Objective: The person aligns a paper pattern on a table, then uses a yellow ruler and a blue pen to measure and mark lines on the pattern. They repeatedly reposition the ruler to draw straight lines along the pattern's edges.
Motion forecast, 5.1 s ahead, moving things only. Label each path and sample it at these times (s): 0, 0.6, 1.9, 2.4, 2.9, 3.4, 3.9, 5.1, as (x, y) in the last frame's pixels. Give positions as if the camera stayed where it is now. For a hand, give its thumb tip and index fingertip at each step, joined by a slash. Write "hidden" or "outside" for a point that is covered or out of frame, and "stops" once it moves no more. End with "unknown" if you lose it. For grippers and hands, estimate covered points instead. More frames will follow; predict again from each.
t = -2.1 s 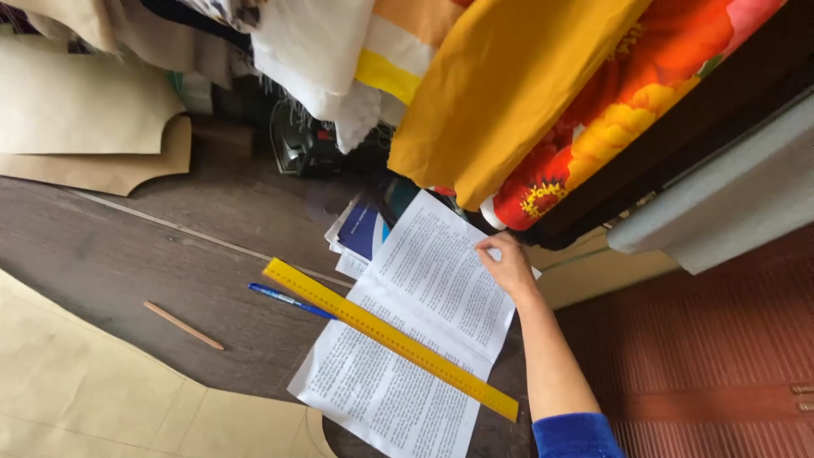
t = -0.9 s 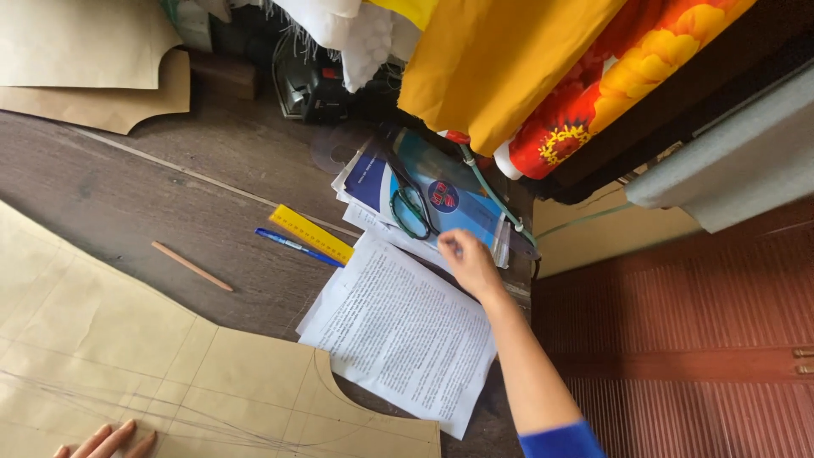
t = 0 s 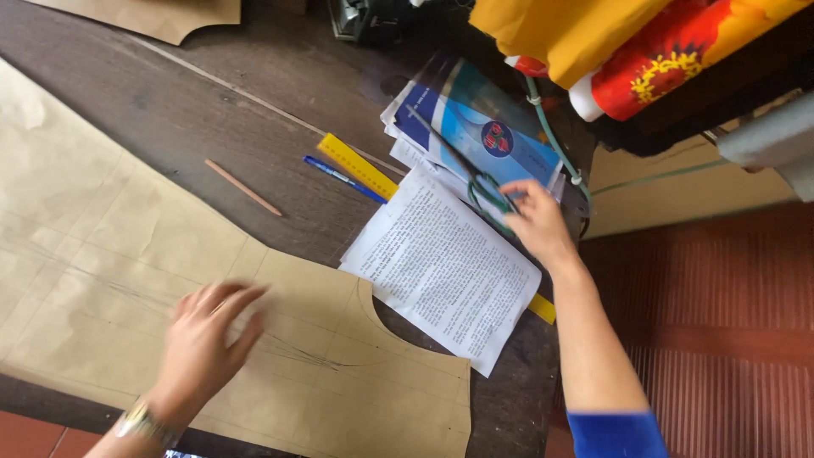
white printed paper sheet: (443, 270) (451, 259) (417, 128) (417, 128) (417, 128) (417, 128) (405, 146) (392, 198)
yellow ruler: (371, 177) (371, 177) (371, 177) (371, 177) (360, 139) (310, 123) (180, 74) hidden
green-handled scissors: (473, 176) (574, 338) (526, 224) (518, 201) (528, 209) stops
blue pen: (346, 179) (346, 179) (290, 141) (186, 90) stops
wooden pencil: (243, 187) (243, 187) (243, 187) (236, 174) (230, 161) hidden hidden hidden
tan paper pattern with pencil lines: (159, 293) (159, 293) (159, 293) (159, 293) (159, 293) (159, 293) (159, 293) (248, 325)
left hand: (264, 314)/(267, 286) (409, 201)/(414, 202) (265, 148)/(285, 129) (295, 210)/(293, 180) (210, 169)/(224, 153) (228, 116)/(256, 64) (143, 73)/(154, 56) (320, 280)/(323, 264)
right hand: (510, 220)/(502, 194) (550, 390)/(573, 373) (535, 263)/(547, 242) (527, 225)/(543, 208) (459, 236)/(454, 201) (407, 219)/(404, 185) (463, 219)/(485, 216) (466, 249)/(471, 249)

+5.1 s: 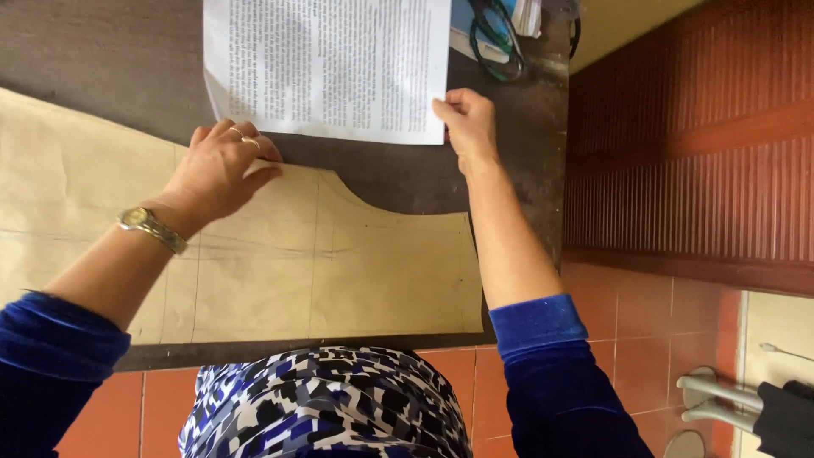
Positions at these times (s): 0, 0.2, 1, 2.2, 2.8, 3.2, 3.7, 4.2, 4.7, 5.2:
white printed paper sheet: (327, 57) (354, 79) (405, 134) (398, 139) (400, 137) (400, 143) (398, 144) (391, 140) (392, 145) (393, 150)
tan paper pattern with pencil lines: (210, 242) (207, 253) (242, 234) (199, 207) (245, 203) (246, 206) (237, 214) (210, 217) (229, 219) (213, 217)
left hand: (277, 177)/(272, 159) (266, 179)/(262, 171) (288, 185)/(291, 142) (304, 282)/(313, 274) (266, 305)/(296, 290) (267, 306)/(296, 292) (267, 319)/(294, 299) (267, 323)/(291, 306) (268, 318)/(293, 302) (269, 328)/(289, 307)
right hand: (434, 100)/(441, 99) (462, 123)/(465, 121) (497, 262)/(496, 255) (487, 277)/(492, 259) (500, 277)/(496, 274) (509, 271)/(495, 279) (498, 199)/(499, 204) (494, 189)/(495, 194) (508, 278)/(498, 288) (484, 282)/(489, 281)

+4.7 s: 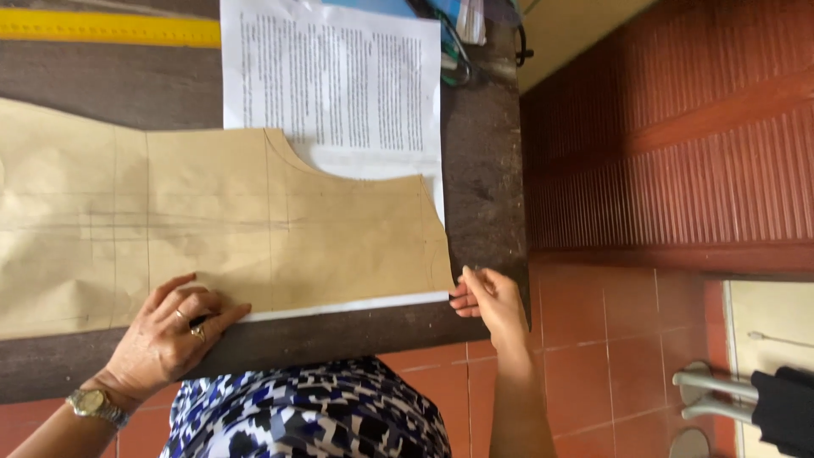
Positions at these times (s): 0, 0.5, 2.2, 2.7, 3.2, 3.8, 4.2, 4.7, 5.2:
white printed paper sheet: (337, 146) (342, 151) (355, 147) (355, 150) (353, 144) (353, 147) (354, 153) (353, 149) (350, 148)
tan paper pattern with pencil lines: (178, 226) (160, 224) (98, 223) (116, 225) (112, 220) (106, 227) (113, 226) (114, 227) (189, 226)
right hand: (465, 271)/(458, 281) (443, 277)/(450, 276) stops

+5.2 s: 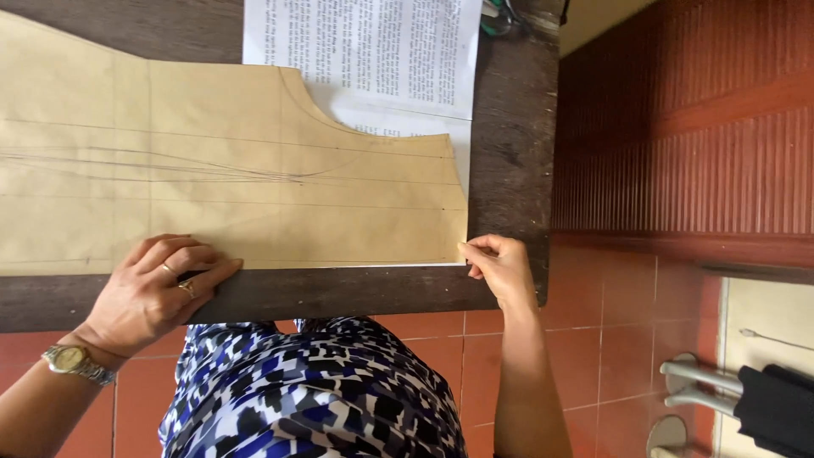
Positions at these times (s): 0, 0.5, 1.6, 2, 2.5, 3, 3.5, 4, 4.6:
tan paper pattern with pencil lines: (191, 165) (203, 165) (189, 163) (112, 160) (110, 165) (110, 161) (114, 164) stops
left hand: (218, 284)/(236, 260) (215, 281)/(235, 260) (218, 286)/(236, 261) (205, 289)/(221, 272) (194, 285)/(212, 268) (137, 281)/(172, 255) (141, 285)/(173, 261) (229, 260)/(226, 248) (222, 256)/(239, 239)

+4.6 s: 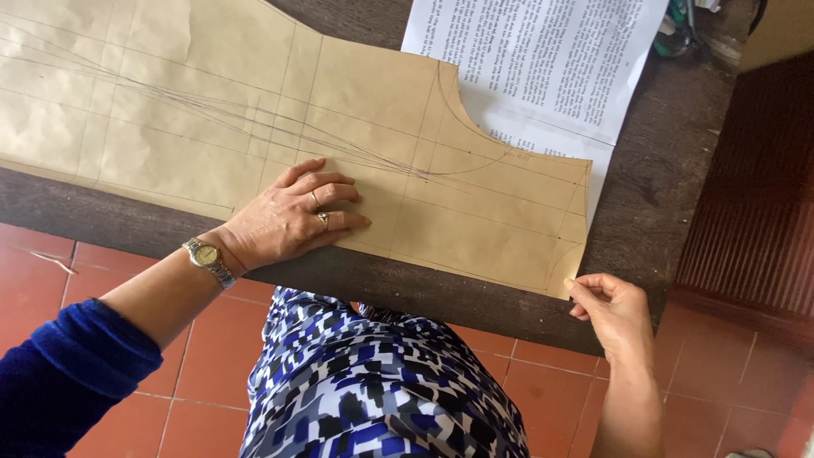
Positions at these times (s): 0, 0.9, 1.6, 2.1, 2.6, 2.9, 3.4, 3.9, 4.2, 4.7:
left hand: (348, 233)/(364, 220) (350, 211)/(363, 181) (354, 233)/(363, 216) (335, 258)/(343, 246) (332, 258)/(341, 249) (332, 259)/(341, 249) (325, 260)/(347, 247) stops

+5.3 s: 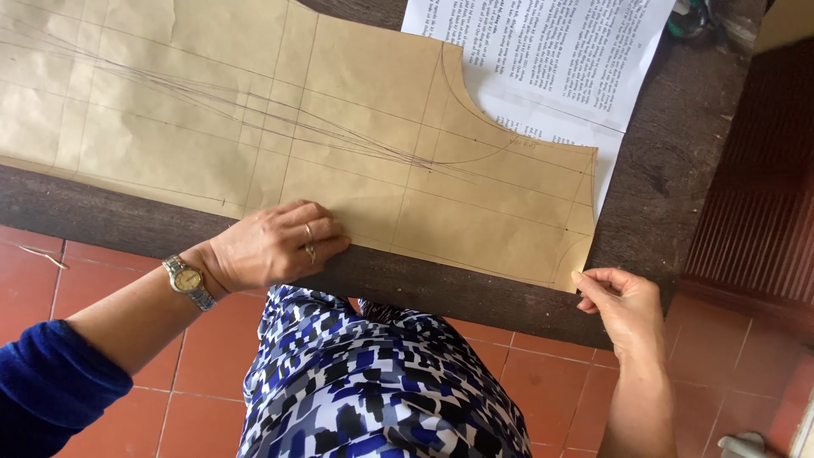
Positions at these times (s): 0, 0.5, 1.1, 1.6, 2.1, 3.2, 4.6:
white printed paper sheet: (515, 89) (512, 87) (511, 87) (512, 87) (529, 92) (520, 93) (544, 101)
tan paper pattern with pencil lines: (270, 112) (271, 113) (277, 112) (291, 109) (371, 129) (416, 145) (418, 148)
left hand: (332, 252)/(349, 242) (358, 232)/(348, 229) (366, 243)/(361, 231) (376, 235)/(354, 225) (351, 229)/(489, 222) (416, 185)/(522, 235) (414, 189)/(515, 242)
right hand: (575, 274)/(577, 280) (577, 276)/(579, 279) (578, 278)/(585, 279) (579, 276)/(585, 274) (585, 273)/(581, 282) (582, 273)/(583, 284) (467, 270)/(527, 236)

